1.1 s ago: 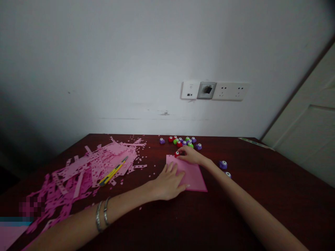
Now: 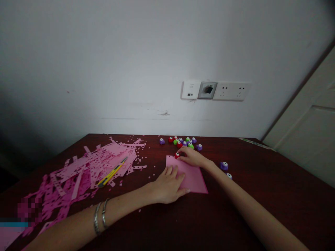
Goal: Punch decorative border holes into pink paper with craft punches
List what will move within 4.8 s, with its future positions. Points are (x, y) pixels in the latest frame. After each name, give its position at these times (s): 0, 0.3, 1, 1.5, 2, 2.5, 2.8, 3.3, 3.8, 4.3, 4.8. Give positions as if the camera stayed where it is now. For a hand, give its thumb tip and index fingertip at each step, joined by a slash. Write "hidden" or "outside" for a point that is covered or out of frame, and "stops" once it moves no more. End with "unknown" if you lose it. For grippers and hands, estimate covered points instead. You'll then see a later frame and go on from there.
red craft punch: (177, 155) (177, 156) (177, 154) (177, 154) (177, 154) (177, 154) (177, 153) (176, 154) (185, 147) (214, 144) (222, 153)
right hand: (179, 158)/(177, 155) (179, 157)/(177, 155) (179, 156)/(176, 154) (178, 156)/(177, 153) (179, 156)/(176, 152) (179, 156)/(177, 153) (179, 156)/(176, 152) (179, 155)/(178, 152) (185, 150)/(184, 146) (213, 147)/(214, 144) (223, 155)/(223, 154)

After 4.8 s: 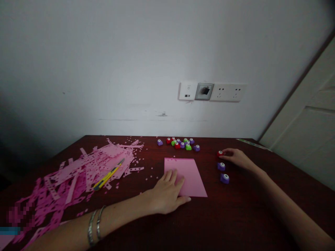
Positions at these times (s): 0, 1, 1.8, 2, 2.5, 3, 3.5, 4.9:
purple craft punch: (160, 143) (160, 142) (167, 142) (176, 146) (179, 154) stops
left hand: (190, 199)/(184, 177) (156, 143)/(159, 143) (164, 144)/(168, 142) (173, 149)/(175, 148) (177, 156)/(178, 155) (177, 157)/(178, 156) (177, 157)/(178, 156) (168, 164)/(166, 161)
right hand: (220, 156)/(221, 154) (160, 145)/(163, 145) (167, 145)/(167, 146) (177, 149)/(175, 150) (181, 155)/(180, 157) (180, 156)/(178, 155) (180, 156)/(178, 155) (186, 162)/(187, 162)

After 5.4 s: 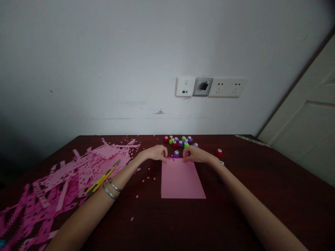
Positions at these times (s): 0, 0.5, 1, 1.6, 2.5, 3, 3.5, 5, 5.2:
light pink paper sheet: (181, 178) (180, 176) (179, 175) (178, 175) (178, 173) stops
left hand: (167, 162)/(166, 160) (168, 158)/(163, 161) (167, 158)/(163, 159) (167, 158)/(162, 159) (167, 156)/(161, 158) (167, 151)/(164, 151) (173, 149)/(175, 151) (179, 153)/(173, 155) (179, 154)/(173, 154)
right hand: (184, 161)/(185, 160) (185, 158)/(185, 160) (184, 157)/(185, 159) (184, 157)/(185, 159) (184, 155)/(184, 158) (183, 152)/(184, 154) unknown

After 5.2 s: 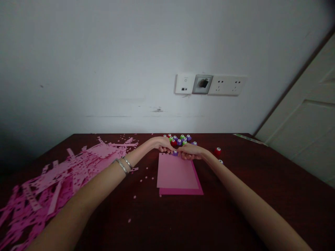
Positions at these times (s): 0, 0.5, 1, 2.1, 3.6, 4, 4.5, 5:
purple craft punch: (175, 153) (175, 154) (176, 153) (175, 152) (237, 166) stops
right hand: (177, 152)/(180, 155) (178, 153)/(184, 154) (178, 151)/(185, 154) (178, 154)/(174, 148) (225, 154)/(223, 151) (177, 146)/(179, 147) (173, 144)/(178, 145) (174, 144)/(179, 144)

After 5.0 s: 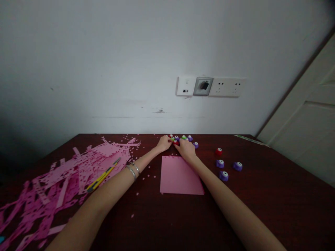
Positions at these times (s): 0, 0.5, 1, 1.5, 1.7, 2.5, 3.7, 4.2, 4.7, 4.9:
red craft punch: (175, 144) (176, 143) (179, 147) (180, 152) stops
left hand: (172, 143)/(174, 143) (173, 144)/(175, 143) (176, 149)/(178, 147) (178, 154)/(179, 151) (178, 154)/(180, 152) (170, 159)/(169, 156) (167, 158)/(164, 158) (167, 157)/(163, 157) stops
right hand: (175, 145)/(180, 144) (176, 145)/(179, 145) (180, 150)/(179, 147) (181, 154)/(179, 153) (182, 154)/(180, 154) (189, 162)/(189, 159) (188, 156)/(189, 159) (189, 156)/(191, 159) (189, 154)/(190, 157) (189, 153)/(190, 156)

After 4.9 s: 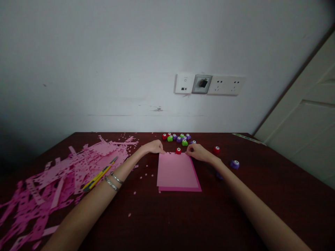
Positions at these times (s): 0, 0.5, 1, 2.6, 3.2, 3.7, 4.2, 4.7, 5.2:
left hand: (165, 153)/(160, 154) (164, 153)/(160, 153) (168, 144)/(162, 147) (181, 152)/(175, 153) (177, 152)/(175, 152) (175, 151)/(176, 152) (179, 151)/(174, 151) (185, 173)/(179, 160) (187, 183)/(182, 165)
right hand: (187, 152)/(188, 154) (187, 152)/(188, 154) (186, 146)/(188, 149) (178, 148)/(185, 155) (178, 147)/(186, 156) (179, 149)/(188, 158) (178, 148)/(183, 159) (180, 152)/(178, 145) (180, 153)/(176, 146)

